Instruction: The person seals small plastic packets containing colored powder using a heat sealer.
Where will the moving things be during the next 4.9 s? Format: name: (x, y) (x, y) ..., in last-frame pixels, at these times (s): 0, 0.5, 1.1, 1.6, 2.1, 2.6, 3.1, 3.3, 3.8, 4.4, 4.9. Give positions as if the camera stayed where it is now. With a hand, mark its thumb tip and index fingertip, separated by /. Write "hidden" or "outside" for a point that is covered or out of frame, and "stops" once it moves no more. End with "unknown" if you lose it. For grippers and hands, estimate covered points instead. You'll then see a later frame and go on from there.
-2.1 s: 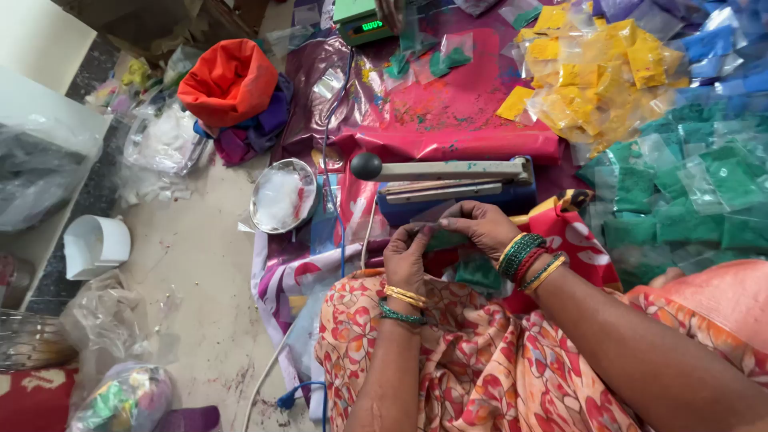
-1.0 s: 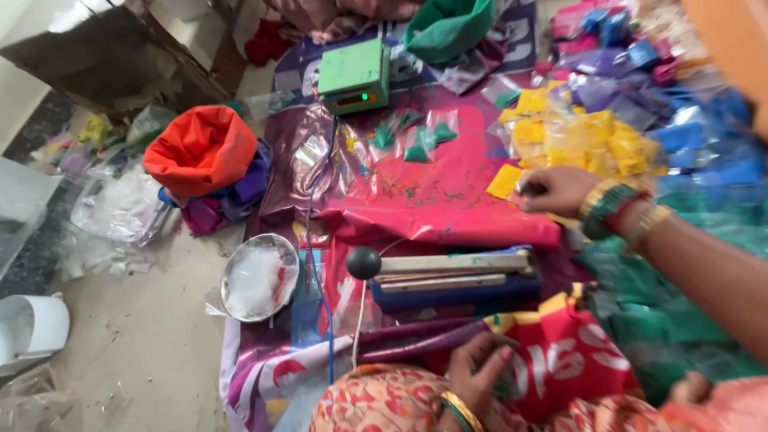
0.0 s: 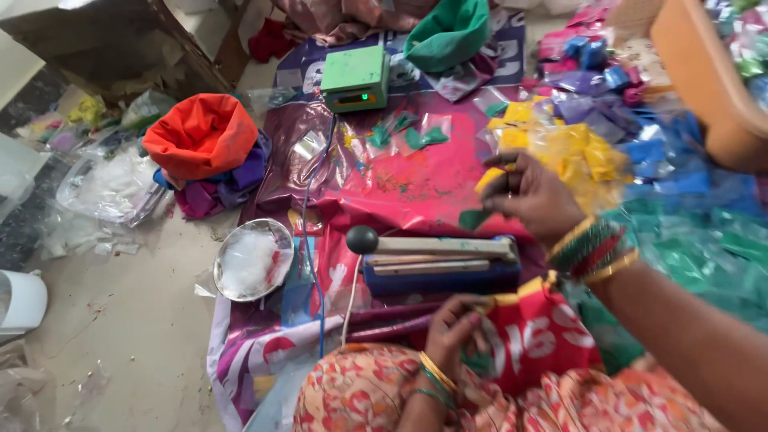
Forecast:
green powder packet: (474, 216) (484, 299) (494, 316) (473, 303) (466, 297) (442, 297) (454, 306) (450, 312) (431, 300) (427, 268) (433, 267)
left hand: (476, 317)/(483, 303) (461, 297)/(459, 286) (468, 292)/(469, 291) (449, 282)/(451, 283) (447, 287)/(444, 288) (412, 293)/(413, 290) (430, 300)/(430, 301) (428, 299)/(430, 300) (406, 294)/(403, 291) (372, 181)/(348, 167) (387, 201)/(354, 191)
right hand: (490, 202)/(487, 174) (494, 294)/(499, 287) (507, 293)/(511, 293) (469, 305)/(461, 286) (463, 323)/(449, 291) (457, 312)/(451, 289) (472, 298)/(471, 297) (467, 299)/(465, 298) (440, 312)/(437, 307) (431, 272)/(427, 269) (437, 267)/(433, 265)

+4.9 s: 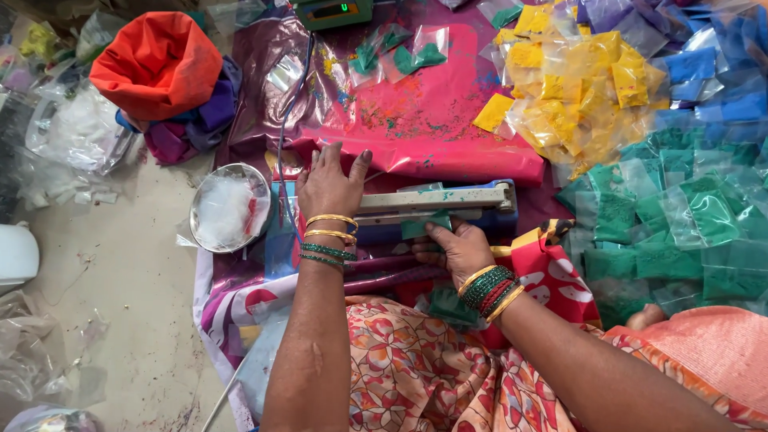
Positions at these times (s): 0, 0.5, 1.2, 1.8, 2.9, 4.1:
heat sealer lever with black knob: (418, 200) (423, 205) (430, 184) stops
green powder packet: (426, 223) (428, 229) (429, 225) (435, 224) (441, 273) (459, 277)
left hand: (369, 152)/(333, 142) (371, 162)/(337, 154) (350, 230)/(318, 225) (415, 218)/(411, 220) (427, 283)/(425, 273) (441, 283)/(447, 277)
right hand: (430, 224)/(426, 222) (434, 260)/(435, 249) (435, 236)/(433, 236) (444, 227)/(436, 225) (466, 276)/(461, 268) (474, 272)/(480, 269)

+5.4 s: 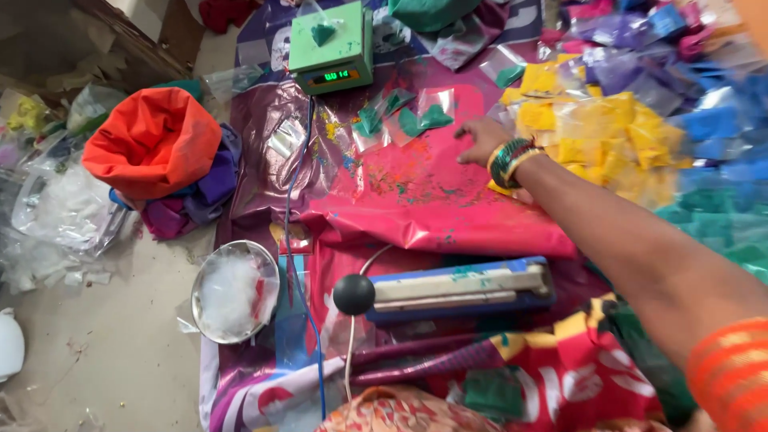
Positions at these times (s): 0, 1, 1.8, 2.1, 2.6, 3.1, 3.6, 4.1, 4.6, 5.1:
green powder packet: (437, 114) (480, 196) (483, 390) (479, 390) (488, 397) (462, 384) (467, 392) (462, 379) (441, 359) (423, 335)
right hand: (460, 157)/(460, 134) (500, 170)/(492, 161) (493, 372)/(490, 369) (490, 369)/(490, 366) (481, 377)/(480, 374) (479, 365)/(480, 364) (482, 373)/(480, 371) (481, 376)/(473, 364) (459, 376)/(447, 369) (437, 347)/(430, 341)

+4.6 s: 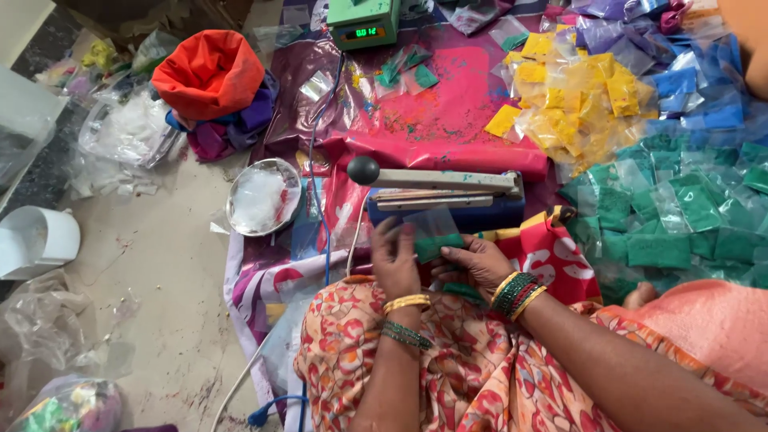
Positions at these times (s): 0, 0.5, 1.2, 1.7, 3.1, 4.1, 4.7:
green powder packet: (434, 238) (422, 222) (435, 208) (433, 212) (447, 215) (443, 216) (435, 219)
left hand: (406, 227)/(395, 219) (365, 111)/(339, 101) (390, 141)/(356, 135) (391, 151)/(359, 145) (435, 213)/(433, 217) (429, 215)/(428, 216) (422, 218)/(422, 216)
right hand: (446, 250)/(438, 246) (432, 229)/(427, 228) (441, 214)/(434, 214) (429, 239)/(431, 240) (465, 216)/(457, 216) (459, 216)/(450, 214) (451, 217)/(440, 220)

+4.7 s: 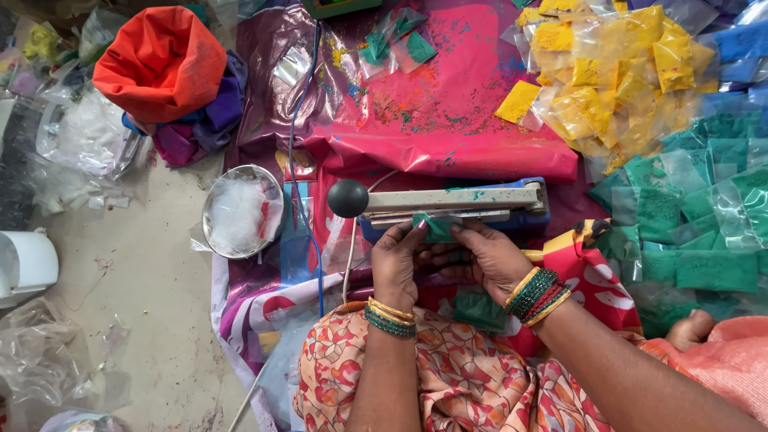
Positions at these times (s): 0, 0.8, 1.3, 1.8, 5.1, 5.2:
green powder packet: (437, 227) (460, 272) (478, 282) (491, 283) hidden hidden
left hand: (422, 226)/(421, 222) (439, 262)/(439, 265) (455, 293)/(455, 282) (472, 295)/(475, 292) unknown
right hand: (455, 227)/(442, 231) (468, 269)/(466, 267) (492, 274)/(488, 271) (497, 291)/(499, 284) (447, 207)/(447, 206) (400, 81)/(397, 70)

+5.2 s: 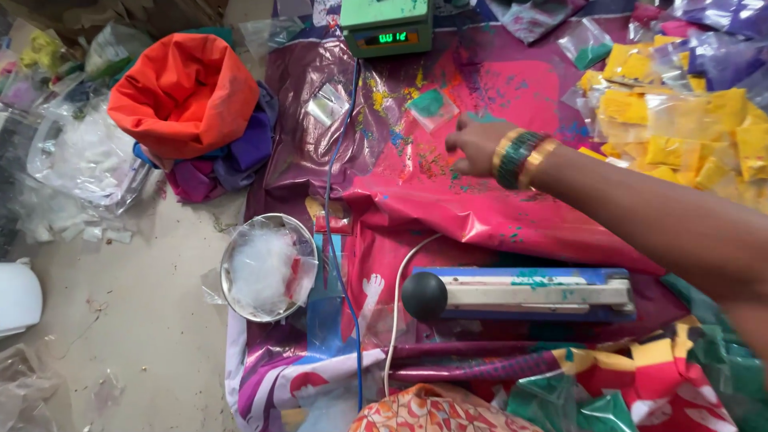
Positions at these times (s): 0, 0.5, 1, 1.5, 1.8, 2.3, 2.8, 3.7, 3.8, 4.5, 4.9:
heat sealer lever with black knob: (518, 294) (518, 294) (518, 294) (518, 294) (518, 294) (518, 294) (518, 294) (518, 294) (491, 256) (482, 255) (485, 259)
green powder packet: (430, 107) (471, 178) (536, 291) (524, 349) (528, 333) (522, 355) (521, 335) (475, 278) (473, 274) (484, 268) (485, 276)
right hand: (457, 170)/(452, 157) (463, 154)/(447, 132) (572, 336)/(557, 319) (571, 430)/(571, 411) (581, 402)/(574, 368) (569, 418)/(562, 409) (566, 384)/(558, 380) (505, 315)/(498, 311) (502, 307)/(495, 303) (514, 291)/(505, 287) (518, 291)/(510, 295)

